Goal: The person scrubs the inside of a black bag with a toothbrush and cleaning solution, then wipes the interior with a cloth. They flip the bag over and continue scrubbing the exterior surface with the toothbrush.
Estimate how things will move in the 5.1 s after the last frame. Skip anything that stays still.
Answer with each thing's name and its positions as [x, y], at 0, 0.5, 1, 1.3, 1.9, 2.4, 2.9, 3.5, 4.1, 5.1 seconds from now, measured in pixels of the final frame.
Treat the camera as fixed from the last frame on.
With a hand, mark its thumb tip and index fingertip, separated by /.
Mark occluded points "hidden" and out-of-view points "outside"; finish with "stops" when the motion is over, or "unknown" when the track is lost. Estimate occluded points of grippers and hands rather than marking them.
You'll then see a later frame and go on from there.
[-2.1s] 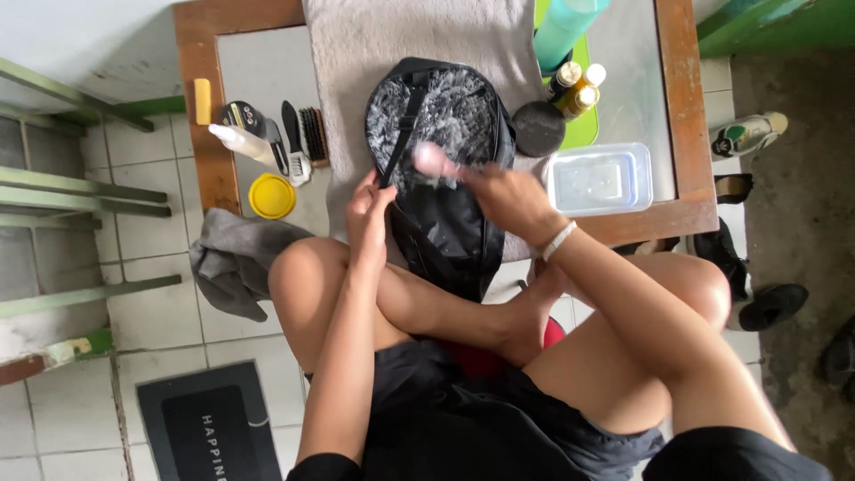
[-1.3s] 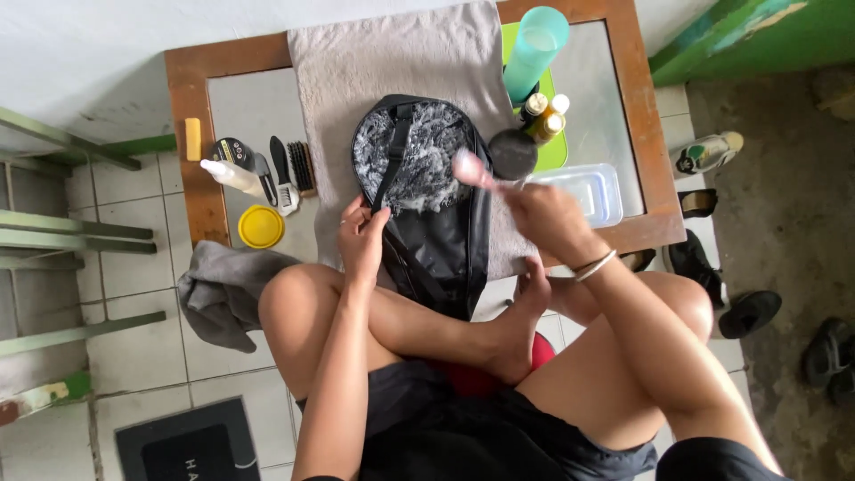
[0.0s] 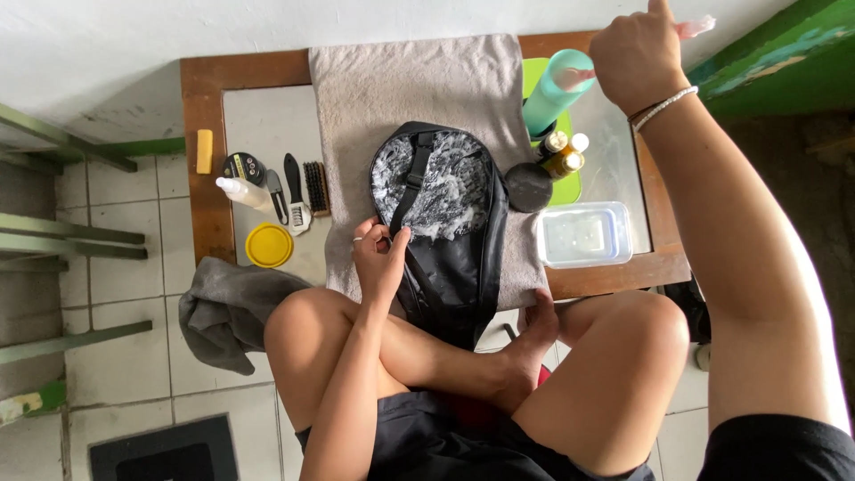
pink cleaning brush: [598, 72] [613, 79] [598, 103] [505, 175] [476, 188] [435, 202] [441, 188] [453, 182] [454, 177] [408, 178]
left hand: [407, 233]/[399, 242] [404, 236]/[398, 245] [405, 238]/[397, 244] [407, 232]/[398, 238] [407, 236]/[392, 238] [448, 252]/[445, 249] [417, 248]/[419, 268] [411, 259]/[419, 274] [420, 252]/[426, 272] [432, 247]/[437, 250]
right hand: [616, 49]/[623, 60] [635, 75]/[638, 79] [625, 126]/[622, 111] [522, 190]/[506, 177] [495, 210]/[489, 203] [453, 219]/[446, 211] [471, 198]/[465, 192] [479, 190]/[474, 182] [480, 191]/[474, 181] [436, 189]/[430, 191]

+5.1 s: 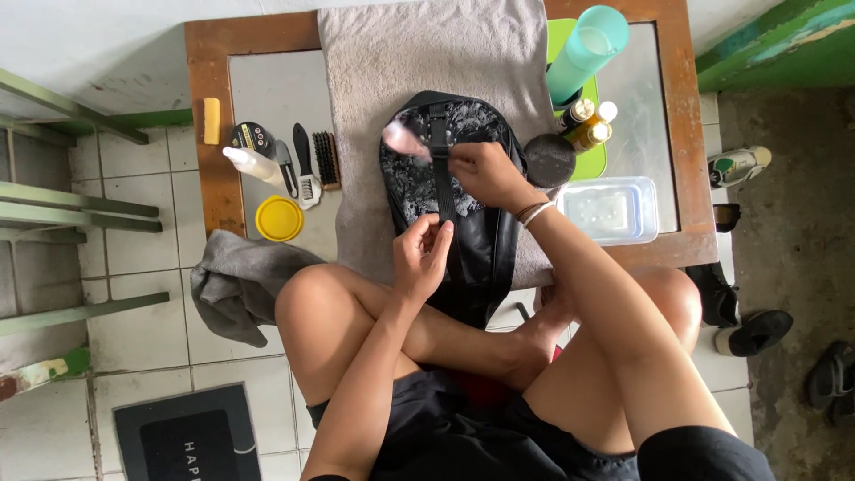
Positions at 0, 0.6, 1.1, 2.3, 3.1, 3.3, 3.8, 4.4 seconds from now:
pink cleaning brush: [423, 150] [420, 161] [489, 137] [501, 152] [512, 161] [468, 180] [426, 137] [430, 192]
left hand: [448, 224]/[453, 227] [446, 221]/[451, 230] [433, 215]/[440, 224] [426, 214]/[433, 228] [424, 226]/[412, 226] [426, 226]/[410, 224] [448, 235]/[432, 236] [450, 238]/[435, 243]
right hand: [453, 162]/[447, 164] [451, 171]/[444, 166] [511, 150]/[513, 146] [518, 177]/[517, 179] [527, 182]/[514, 162] [487, 201]/[481, 197] [455, 159]/[446, 151] [457, 204]/[452, 199]

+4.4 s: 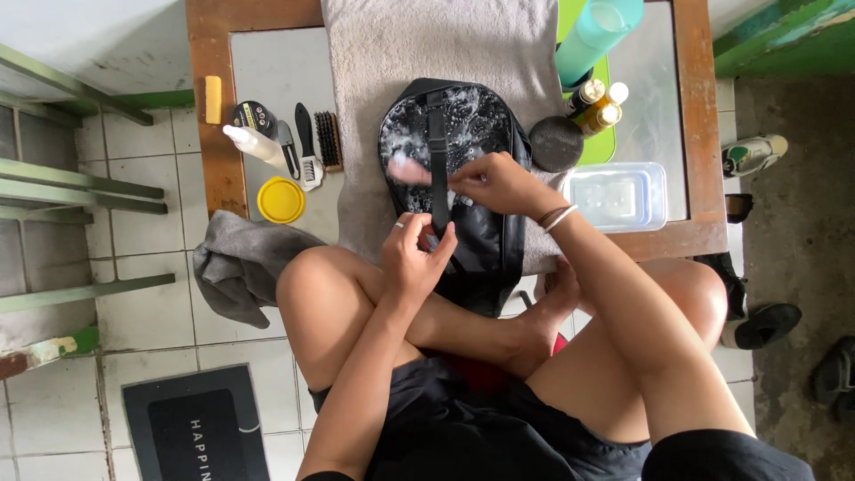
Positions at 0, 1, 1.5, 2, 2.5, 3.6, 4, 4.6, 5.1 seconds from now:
pink cleaning brush: [430, 178] [449, 195] [469, 189] [485, 204] [483, 228] [475, 210] [469, 227] [473, 213] [426, 220]
black sling bag: [456, 191] [449, 185] [450, 190] [449, 194] [452, 198] [451, 203] [435, 185] [442, 184] [443, 175]
left hand: [449, 224]/[434, 228] [404, 213]/[400, 216] [411, 211]/[402, 215] [408, 213]/[402, 212] [405, 211]/[402, 207] [413, 223]/[406, 224] [378, 205]/[365, 196] [385, 209]/[384, 204] [395, 205]/[393, 207]
right hand: [458, 191]/[452, 186] [483, 204]/[473, 200] [492, 198]/[492, 193] [498, 230]/[497, 223] [499, 254]/[498, 254] [485, 228]/[483, 231] [488, 242]/[481, 241] [488, 238]/[479, 229] [441, 241]/[431, 232]

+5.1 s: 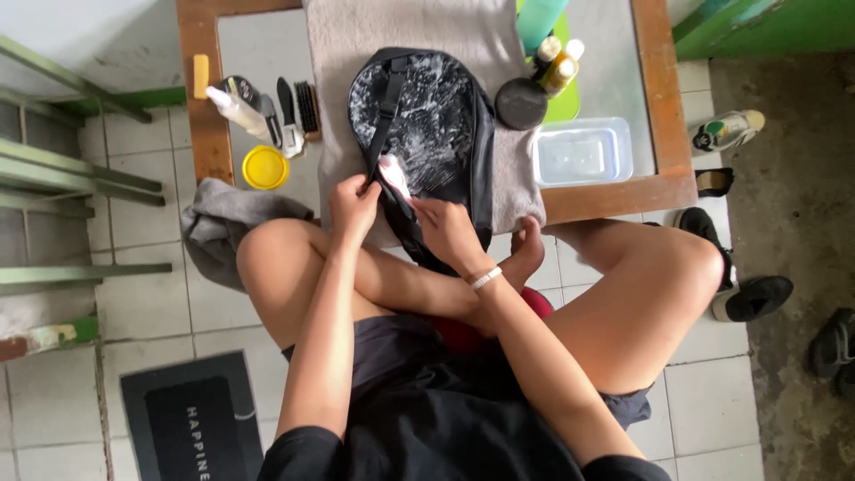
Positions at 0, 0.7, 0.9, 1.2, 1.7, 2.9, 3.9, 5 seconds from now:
pink cleaning brush: [405, 192] [431, 226] [415, 175] [442, 225] [448, 220] [470, 212] [455, 204] [429, 195]
right hand: [420, 211]/[411, 204] [450, 242]/[437, 238] [433, 200]/[420, 180] [460, 231]/[506, 215] [459, 233]/[457, 220] [517, 229]/[518, 216] [460, 242]/[458, 213] [445, 220]/[436, 204]

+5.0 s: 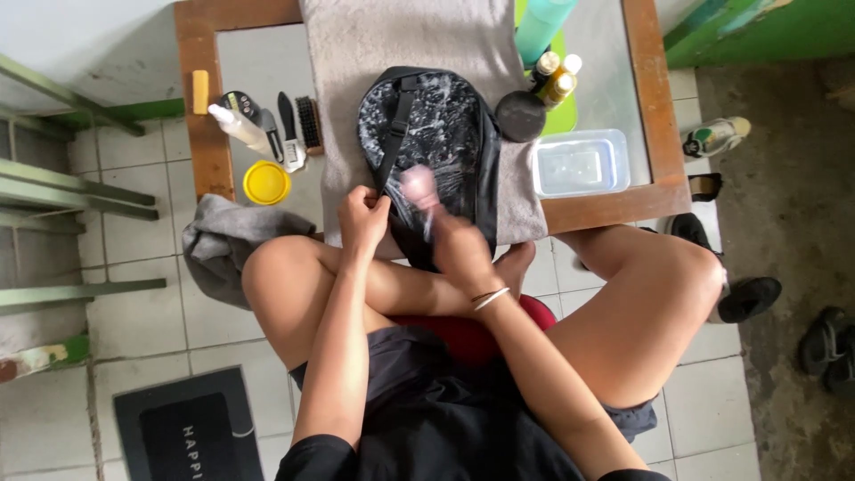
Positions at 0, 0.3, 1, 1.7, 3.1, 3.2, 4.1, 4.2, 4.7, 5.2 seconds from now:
pink cleaning brush: [429, 202] [408, 185] [450, 228] [466, 152] [478, 129] [472, 105] [464, 145] [443, 154] [448, 199] [460, 189]
right hand: [445, 226]/[436, 210] [424, 208]/[410, 192] [473, 238]/[452, 226] [472, 182]/[456, 157] [486, 159]/[480, 132] [482, 137]/[475, 114] [465, 188]/[457, 160] [462, 183]/[452, 158] [462, 226]/[447, 203] [465, 224]/[452, 210]

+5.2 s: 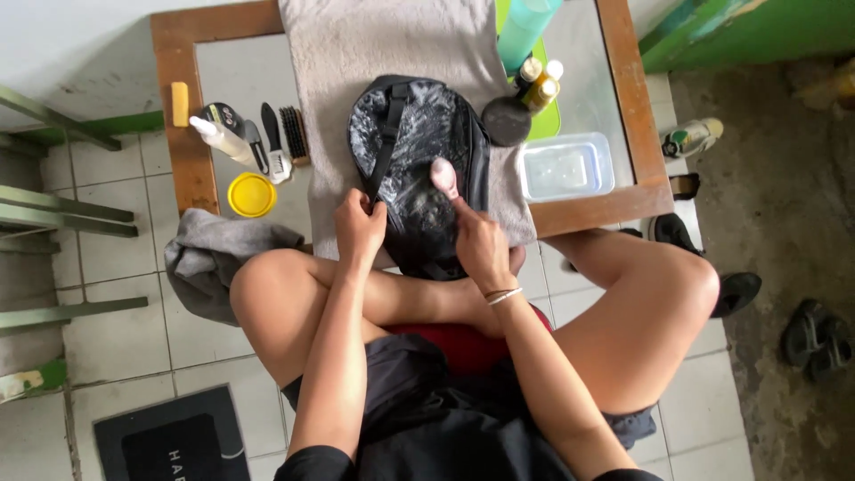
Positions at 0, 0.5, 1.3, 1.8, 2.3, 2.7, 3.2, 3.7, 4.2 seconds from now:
pink cleaning brush: [453, 194] [414, 194] [416, 224] [435, 225] [442, 229] [456, 244] [462, 244] [467, 238] [470, 124]
right hand: [458, 229]/[445, 215] [429, 223]/[412, 210] [429, 246]/[413, 229] [455, 250]/[433, 223] [462, 255]/[443, 229] [472, 282]/[456, 241] [479, 255]/[494, 218] [484, 265]/[480, 224] [475, 165]/[474, 125]

